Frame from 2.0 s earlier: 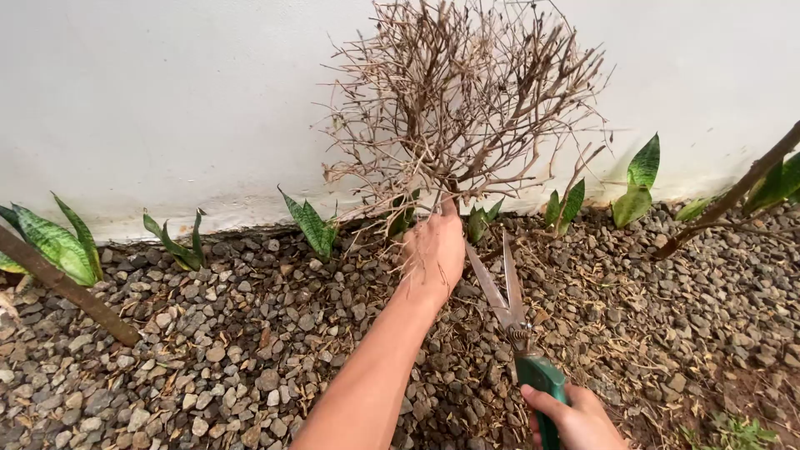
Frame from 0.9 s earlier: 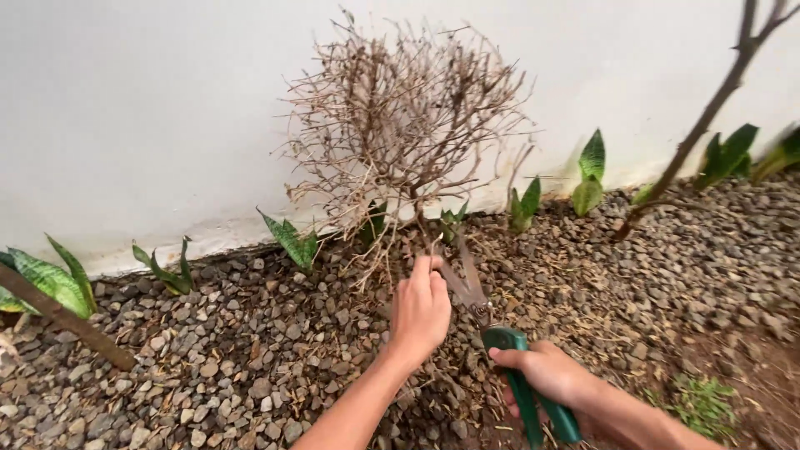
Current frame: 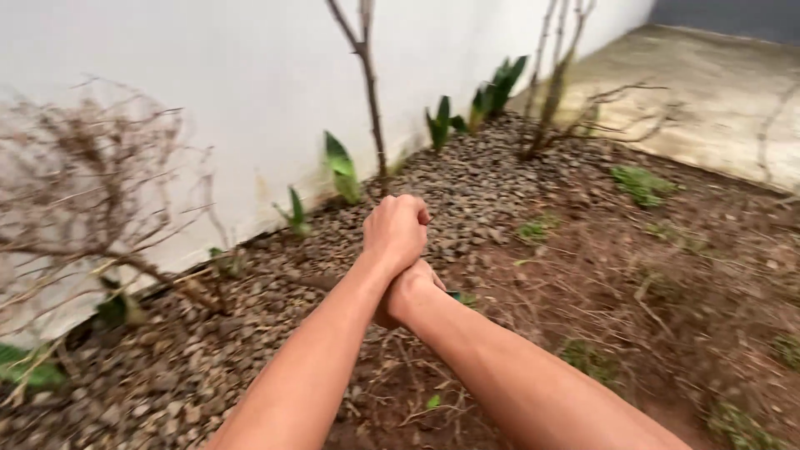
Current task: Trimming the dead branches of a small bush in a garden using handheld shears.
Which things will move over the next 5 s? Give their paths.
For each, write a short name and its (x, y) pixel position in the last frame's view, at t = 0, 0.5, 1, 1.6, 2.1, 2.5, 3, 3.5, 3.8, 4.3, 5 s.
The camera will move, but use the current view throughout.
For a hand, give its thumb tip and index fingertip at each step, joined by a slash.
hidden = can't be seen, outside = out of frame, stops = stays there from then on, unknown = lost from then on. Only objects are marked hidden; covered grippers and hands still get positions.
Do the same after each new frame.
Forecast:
green-handled garden shears: (381, 297) (477, 291) (301, 308) (239, 357) (232, 353) (222, 356) (160, 358) (143, 362) (143, 355) (169, 352) (196, 337)
left hand: (416, 225)/(425, 220) (516, 228)/(506, 204) (241, 260)/(239, 259) (35, 320)/(45, 271) (39, 341)/(68, 265) (56, 333)/(61, 262) (65, 308)/(93, 278) (70, 283)/(91, 301) (81, 286)/(94, 302) (101, 296)/(114, 309) (81, 294)/(106, 295)
right hand: (382, 307)/(385, 297) (506, 297)/(512, 295) (338, 313)/(348, 307) (259, 367)/(284, 386) (251, 363)/(266, 368) (241, 361)/(254, 374) (179, 368)/(190, 393) (162, 368)/(176, 401) (159, 366)/(179, 388) (181, 365)/(206, 379) (211, 343)/(237, 364)

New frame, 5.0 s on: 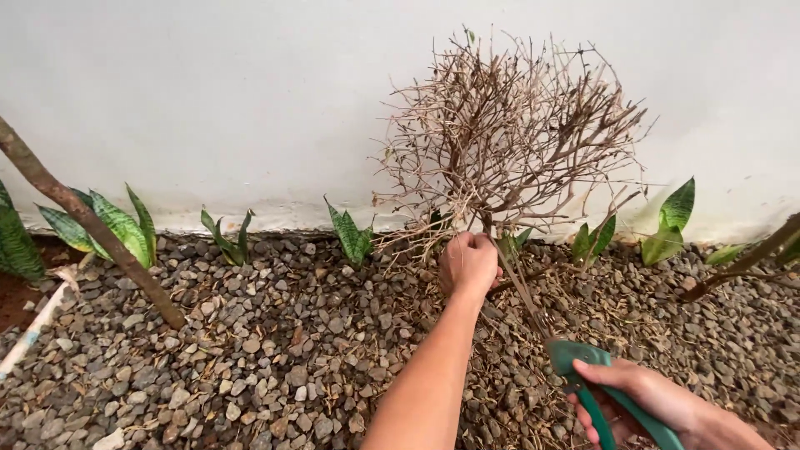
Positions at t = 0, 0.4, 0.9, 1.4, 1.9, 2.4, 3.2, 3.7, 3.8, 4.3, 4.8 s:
green-handled garden shears: (552, 341) (555, 350) (648, 386) outside outside (788, 337) (691, 254) (612, 242) (613, 241) (609, 248) (598, 244)
left hand: (482, 237)/(493, 248) (483, 323)/(487, 316) (600, 415)/(600, 403) outside outside (650, 261)/(638, 281) (517, 223)/(510, 218) (490, 217)/(490, 221) (489, 218)/(488, 220) (473, 212)/(463, 220) (496, 215)/(487, 222)
right hand: (570, 361)/(581, 398) (578, 369)/(595, 414) (679, 417)/outside outside outside (783, 363)/(756, 392) (653, 272)/(618, 285) (581, 255)/(554, 269) (584, 256)/(558, 269) (579, 265)/(555, 279) (566, 267)/(546, 281)

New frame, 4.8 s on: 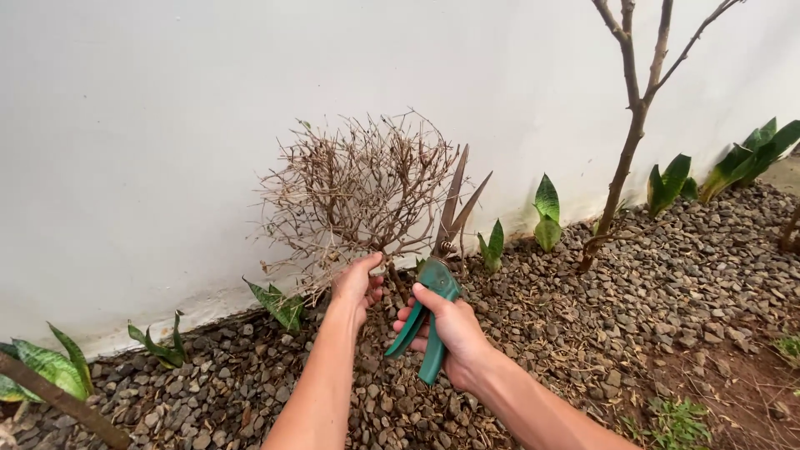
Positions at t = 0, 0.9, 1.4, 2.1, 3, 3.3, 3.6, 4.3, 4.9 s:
green-handled garden shears: (438, 259) (432, 253) (434, 254) (466, 266) (538, 323) (482, 420) (415, 421) (409, 396) (365, 408)
left hand: (379, 254)/(376, 261) (378, 253)/(379, 261) (371, 258)/(372, 261) (422, 316)/(425, 321) (357, 330)/(350, 340) (316, 307)/(298, 288) (316, 294)/(315, 293) (299, 302)/(298, 300) (298, 296)/(294, 292)
right hand: (418, 285)/(410, 301) (411, 279)/(402, 293) (411, 281)/(403, 292) (444, 293)/(438, 304) (519, 344)/(508, 361) outside outside (418, 430)/(427, 444) (382, 428)/outside

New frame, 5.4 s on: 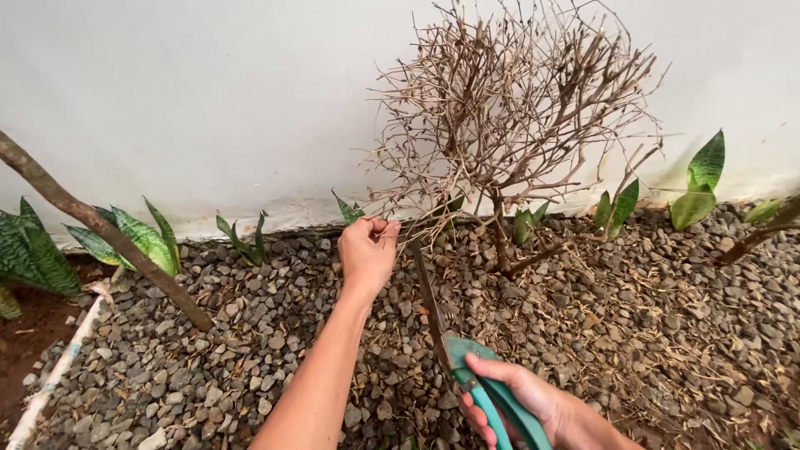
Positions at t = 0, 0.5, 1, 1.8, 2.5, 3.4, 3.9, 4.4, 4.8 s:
green-handled garden shears: (444, 339) (431, 304) (426, 288) (461, 338) (529, 328) (499, 259) (485, 245) (484, 242) (484, 250)
left hand: (395, 225)/(392, 229) (395, 225)/(392, 230) (396, 228)/(390, 232) (343, 315)/(349, 315) (430, 219)/(435, 216) (427, 219)/(433, 218) (432, 224)/(437, 217) stops
right hand: (468, 358)/(473, 407) (452, 315)/(453, 363) (444, 301)/(444, 345) (466, 368)/(473, 394) (549, 353)/(576, 385) (523, 268)/(565, 290) (501, 249)/(535, 280) (501, 246)/(536, 276) (506, 261)/(540, 284)

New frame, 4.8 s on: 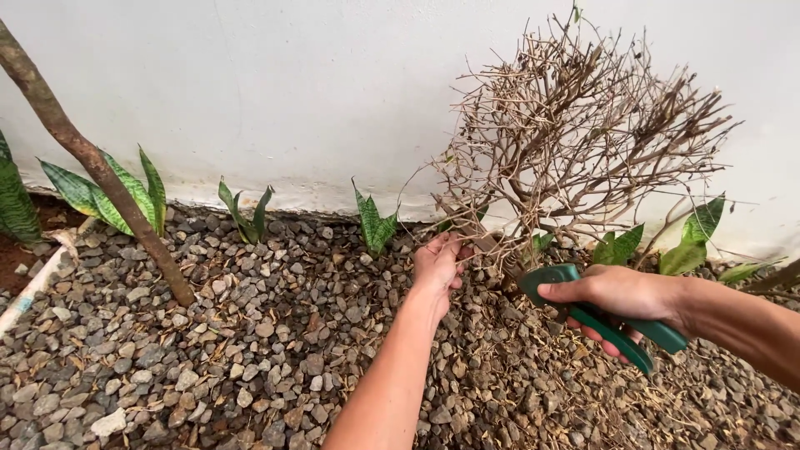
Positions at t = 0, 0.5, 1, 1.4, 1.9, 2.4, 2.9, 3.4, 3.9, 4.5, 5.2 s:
green-handled garden shears: (522, 276) (527, 278) (562, 322) (564, 331) (571, 339) (569, 339) (565, 336) (593, 370) (542, 413) (583, 353) (543, 318)
thin curved dry twig: (419, 177) (419, 177) (419, 177) (419, 177) (419, 177) (419, 177) (419, 177) (419, 177) (416, 201) (417, 202) (414, 195)
left hand: (457, 241)/(462, 237) (459, 253)/(464, 243) (460, 230)/(448, 205) (453, 197)/(459, 210) (442, 191)/(455, 218) (445, 197)/(461, 201) (471, 204)/(481, 200) (463, 213)/(479, 213) (455, 232)/(459, 231) (458, 231)/(459, 234) (474, 237)/(474, 242)
right hand: (545, 291)/(577, 321) (547, 291)/(586, 326) (579, 336)/(605, 383) (587, 350)/(600, 399) (589, 355)/(601, 399) (583, 356)/(594, 397) (580, 351)/(590, 390) (610, 396)/(635, 436) (564, 438)/outside (592, 388)/(636, 432) (546, 344)/(586, 388)

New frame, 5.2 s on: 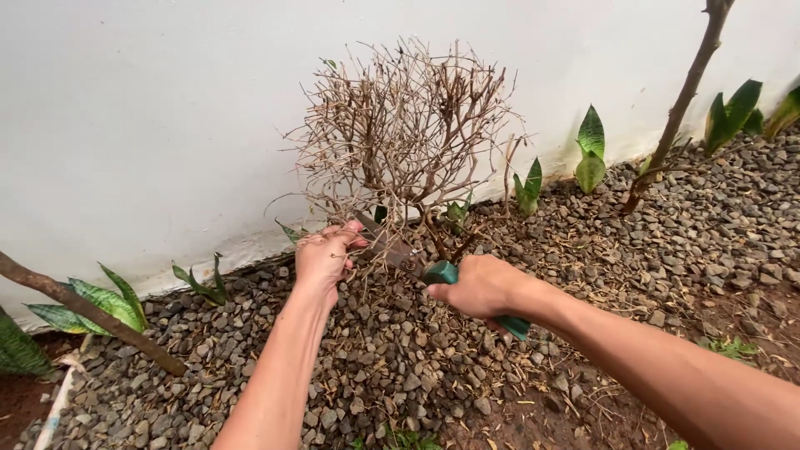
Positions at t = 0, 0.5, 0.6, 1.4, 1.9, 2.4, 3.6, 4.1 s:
green-handled garden shears: (422, 270) (423, 262) (399, 304) (415, 277) (378, 250) (428, 263) (490, 246) (481, 248)
thin curved dry twig: (298, 210) (294, 208) (293, 220) (311, 199) (41, 77) (247, 294) hidden hidden
left hand: (356, 225)/(360, 229) (351, 223)/(356, 226) (351, 220)/(356, 227) (312, 209)/(325, 219) (92, 125)/(123, 148) (298, 298)/(313, 295) (364, 206)/(365, 207) (351, 209)/(358, 213)
right hand: (431, 289)/(472, 312) (427, 288)/(465, 308) (400, 324)/(430, 346) (425, 298)/(468, 304) (391, 275)/(436, 284) (438, 287)/(482, 285) (506, 279)/(543, 279) (494, 282)/(527, 283)

